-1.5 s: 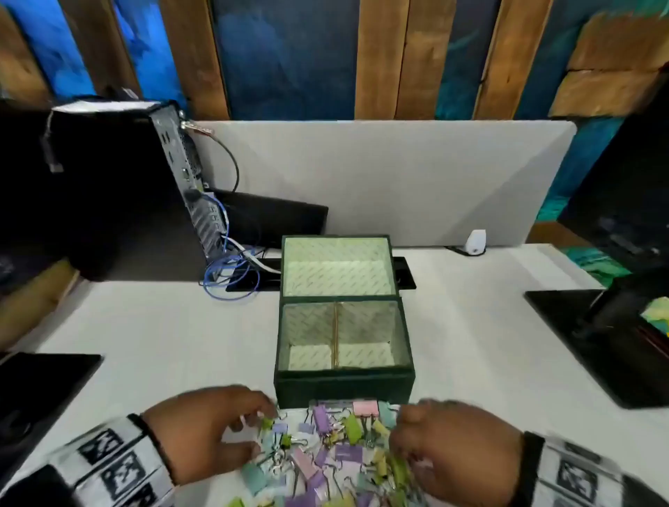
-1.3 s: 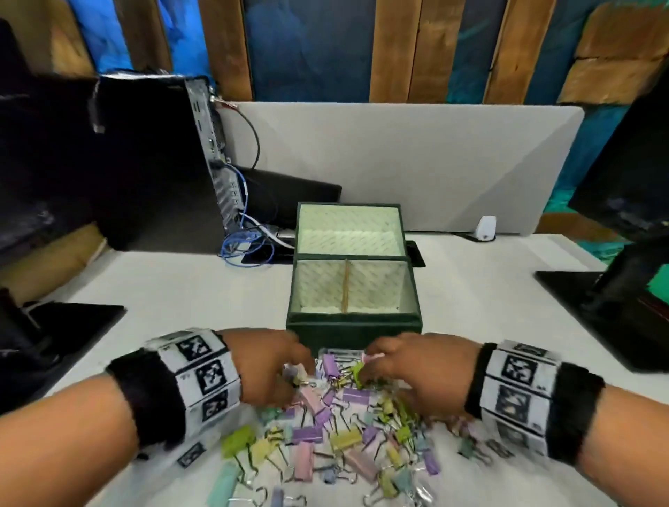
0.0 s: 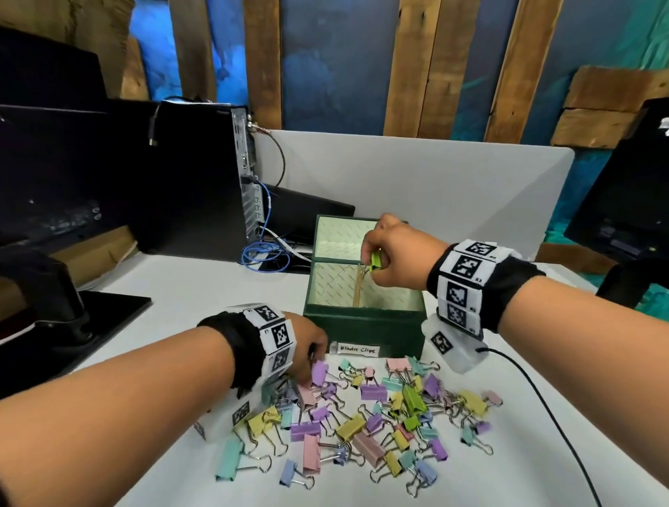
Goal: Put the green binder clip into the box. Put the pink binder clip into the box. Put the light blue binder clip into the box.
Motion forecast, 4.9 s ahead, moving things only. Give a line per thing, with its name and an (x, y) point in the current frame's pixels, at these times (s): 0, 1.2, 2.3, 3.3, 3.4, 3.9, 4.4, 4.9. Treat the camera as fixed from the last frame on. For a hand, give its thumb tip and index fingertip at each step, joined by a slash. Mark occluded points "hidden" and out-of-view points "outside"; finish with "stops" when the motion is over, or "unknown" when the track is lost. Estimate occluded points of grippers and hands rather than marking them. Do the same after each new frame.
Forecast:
purple binder clip: (319, 372) (326, 296) hidden hidden hidden hidden hidden hidden
pink binder clip: (397, 365) (411, 376) (346, 258) hidden hidden hidden hidden hidden
light blue binder clip: hidden hidden (294, 355) (294, 355) (294, 355) (295, 357) (295, 353) (335, 279)
light blue binder clip: (392, 385) (392, 385) (392, 385) (392, 385) (392, 385) (409, 392) (406, 368) (389, 375)
left hand: (311, 385)/(326, 359) (326, 314)/(337, 289) (308, 408)/(335, 400) (328, 279)/(345, 261) (319, 298)/(327, 291) (295, 375)/(310, 350) (300, 365)/(306, 354) (335, 285)/(341, 267)
right hand: (371, 276)/(361, 264) (425, 386)/(385, 376) (346, 263)/(347, 253) (410, 398)/(377, 387) (408, 396)/(380, 389) (409, 394)/(395, 380) (410, 393)/(389, 377) (380, 400)/(343, 396)

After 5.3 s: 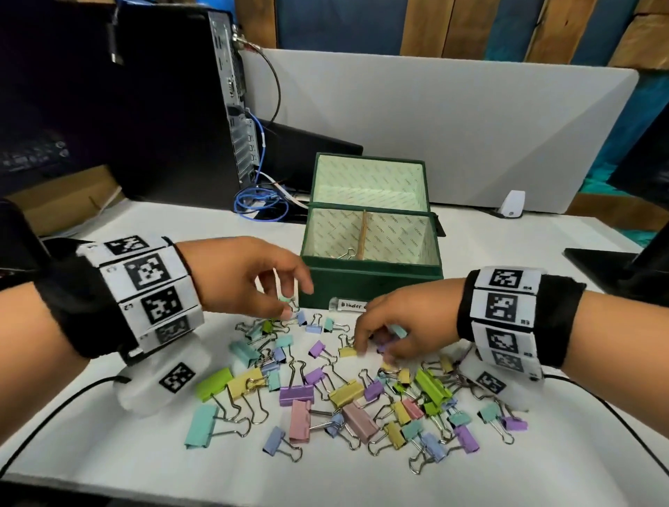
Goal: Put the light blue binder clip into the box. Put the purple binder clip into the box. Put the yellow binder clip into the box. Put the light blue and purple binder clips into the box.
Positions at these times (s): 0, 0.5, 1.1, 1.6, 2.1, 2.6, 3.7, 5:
purple binder clip: (385, 346) (399, 344) hidden hidden hidden hidden hidden hidden
purple binder clip: (296, 394) (296, 397) (326, 251) (350, 221) hidden hidden hidden hidden
green binder clip: (431, 386) (431, 386) (431, 386) (431, 386) (422, 377) (434, 309) hidden hidden
yellow binder clip: (346, 393) (346, 393) (346, 393) (346, 393) (346, 393) (349, 396) (348, 217) (328, 253)
left hand: (296, 312)/(318, 290) (286, 391)/(337, 390) (333, 282)/(337, 251) (350, 233)/(356, 195) (339, 403)/(375, 378) (341, 409)/(377, 383) (343, 232)/(360, 200) (298, 363)/(310, 331)
right hand: (381, 357)/(354, 355) (401, 353)/(385, 352) (324, 212)/(332, 198) (413, 276)/(387, 266) (424, 403)/(394, 374) (424, 332)/(407, 306) (375, 305)/(351, 291) (334, 374)/(307, 341)

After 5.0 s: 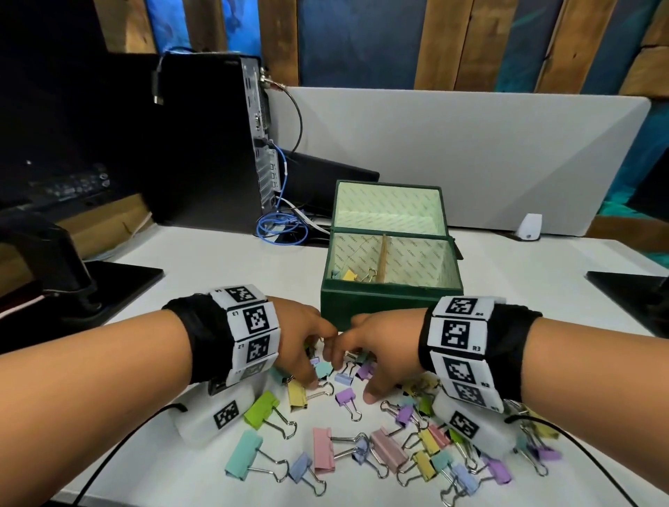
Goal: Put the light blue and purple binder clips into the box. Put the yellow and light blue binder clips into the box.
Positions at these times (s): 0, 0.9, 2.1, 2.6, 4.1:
yellow binder clip: (297, 394) (297, 394) (297, 394) (297, 394) (353, 317)
light blue binder clip: (283, 364) (283, 364) (283, 364) (283, 364) (271, 302)
small light blue binder clip: (323, 369) (338, 375) (429, 260) hidden hidden
small light blue binder clip: hidden (377, 365) (449, 257) hidden hidden
left hand: (322, 386)/(332, 353) (332, 379)/(332, 366) (431, 252)/(432, 239) (284, 291)/(305, 290) (288, 319)/(304, 299)
right hand: (359, 398)/(330, 363) (376, 385)/(364, 384) (462, 257)/(455, 255) (420, 334)/(402, 331) (365, 339)/(329, 314)

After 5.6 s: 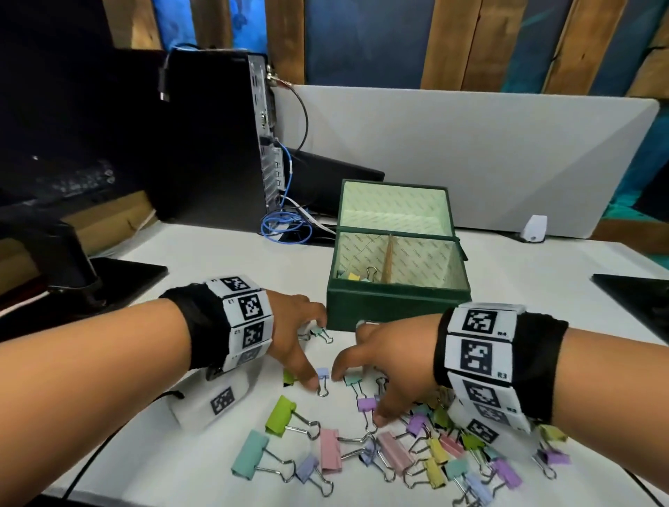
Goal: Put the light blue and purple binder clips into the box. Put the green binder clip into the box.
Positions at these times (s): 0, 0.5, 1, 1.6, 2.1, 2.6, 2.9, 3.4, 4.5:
small purple binder clip: (366, 404) (366, 404) (357, 384) (375, 371) (393, 348) (429, 275) hidden hidden hidden
small blue binder clip: (323, 373) (323, 373) (327, 372) (322, 363) (314, 358) (348, 316) (415, 246) hidden hidden
small light blue binder clip: (317, 331) (316, 349) (323, 351) (321, 349) (329, 328) (337, 305) (401, 239) hidden hidden
small light blue binder clip: (353, 377) hidden hidden (347, 363) (349, 363) (349, 363) (349, 363) (349, 363) hidden
small green binder clip: (290, 376) (290, 376) (290, 376) (290, 376) (290, 376) (290, 376) (290, 376) (290, 376) (295, 359)
left hand: (317, 387)/(328, 326) (319, 375)/(336, 349) (326, 388)/(342, 353) (319, 372)/(328, 360) (309, 366)/(317, 353) (338, 327)/(351, 311) (414, 259)/(420, 241) (345, 291)/(362, 282) (289, 366)/(303, 359)
right hand: (368, 421)/(328, 373) (369, 406)/(334, 373) (358, 402)/(332, 378) (383, 385)/(360, 378) (393, 362)/(387, 354) (424, 258)/(419, 254) (442, 271)/(442, 275) (413, 332)/(389, 333) (405, 233)/(389, 231)

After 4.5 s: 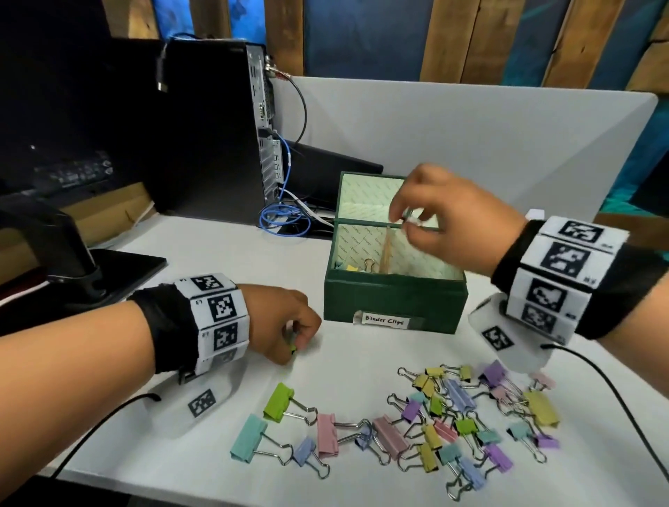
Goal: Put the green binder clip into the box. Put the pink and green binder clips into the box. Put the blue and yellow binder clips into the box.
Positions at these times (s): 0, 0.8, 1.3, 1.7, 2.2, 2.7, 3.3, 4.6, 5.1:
large green binder clip: (278, 401) (278, 401) (278, 401) (298, 365) (324, 287) (362, 341) (363, 342) (361, 256) (361, 256)
large light blue binder clip: (249, 438) (249, 438) (258, 422) hidden hidden hidden hidden hidden hidden
large pink binder clip: (326, 435) (326, 435) (337, 426) (378, 379) (364, 258) (350, 267) stops
large dusty pink binder clip: (390, 437) (390, 437) (390, 437) (390, 437) (390, 437) (390, 437) (432, 352) hidden hidden
blue binder clip: (304, 451) (304, 451) (304, 451) (304, 451) (304, 451) (304, 451) (304, 451) (304, 451) (334, 427)
blue binder clip: (364, 436) (364, 436) (364, 436) (364, 436) (364, 436) (364, 436) (364, 436) (364, 436) (377, 425)
left hand: (287, 355)/(301, 348) (390, 292)/(403, 273) (267, 439)/(313, 388) (292, 391)/(314, 371) (324, 305)/(341, 287) (380, 214)/(378, 188) (364, 346)/(385, 332) (350, 373)/(381, 337) (350, 439)/(387, 420)
right hand: (402, 224)/(386, 221) (420, 372)/(390, 361) (365, 451)/(312, 423) (383, 389)/(361, 376) (375, 254)/(364, 214) (408, 376)/(380, 362) (420, 358)/(404, 356) (437, 397)/(388, 353) (431, 388)/(392, 363)

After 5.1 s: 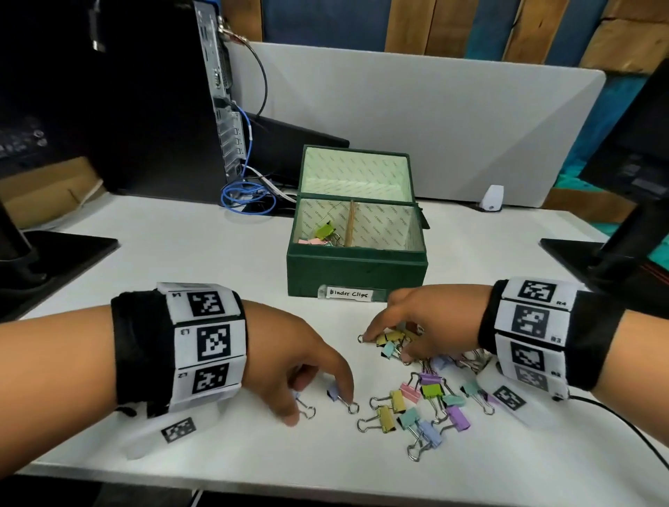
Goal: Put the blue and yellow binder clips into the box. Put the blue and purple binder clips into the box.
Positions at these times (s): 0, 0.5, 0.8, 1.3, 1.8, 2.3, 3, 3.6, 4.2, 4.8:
blue binder clip: (296, 396) (306, 369) (312, 355) (321, 354) (320, 353) (321, 316) hidden hidden hidden hidden
blue binder clip: (336, 391) (338, 343) (337, 341) (320, 346) (318, 350) (319, 314) hidden hidden hidden hidden
small yellow binder clip: (395, 336) (381, 338) (377, 335) (385, 333) (391, 251) hidden hidden hidden hidden hidden
large blue binder clip: (434, 358) (434, 358) (434, 358) (434, 358) (434, 358) (434, 358) (434, 358) (380, 284) (328, 213) (310, 217)
large purple binder clip: (462, 332) (462, 332) (462, 332) (462, 332) (462, 332) (462, 332) (471, 331) (465, 317) (464, 293) (412, 200)
left hand: (311, 407)/(348, 386) (340, 374)/(360, 350) (326, 387)/(351, 340) (325, 371)/(335, 352) (319, 364)/(338, 361) (317, 327)/(335, 324) (418, 277)/(427, 261) (431, 365)/(430, 349) (338, 226)/(351, 218) (313, 232)/(324, 219)
right hand: (391, 355)/(355, 333) (383, 356)/(350, 335) (383, 380)/(343, 335) (384, 361)/(365, 348) (371, 282)/(370, 278) (417, 249)/(406, 236) (482, 347)/(436, 332) (445, 328)/(445, 323) (443, 306)/(438, 287) (393, 222)/(387, 205)

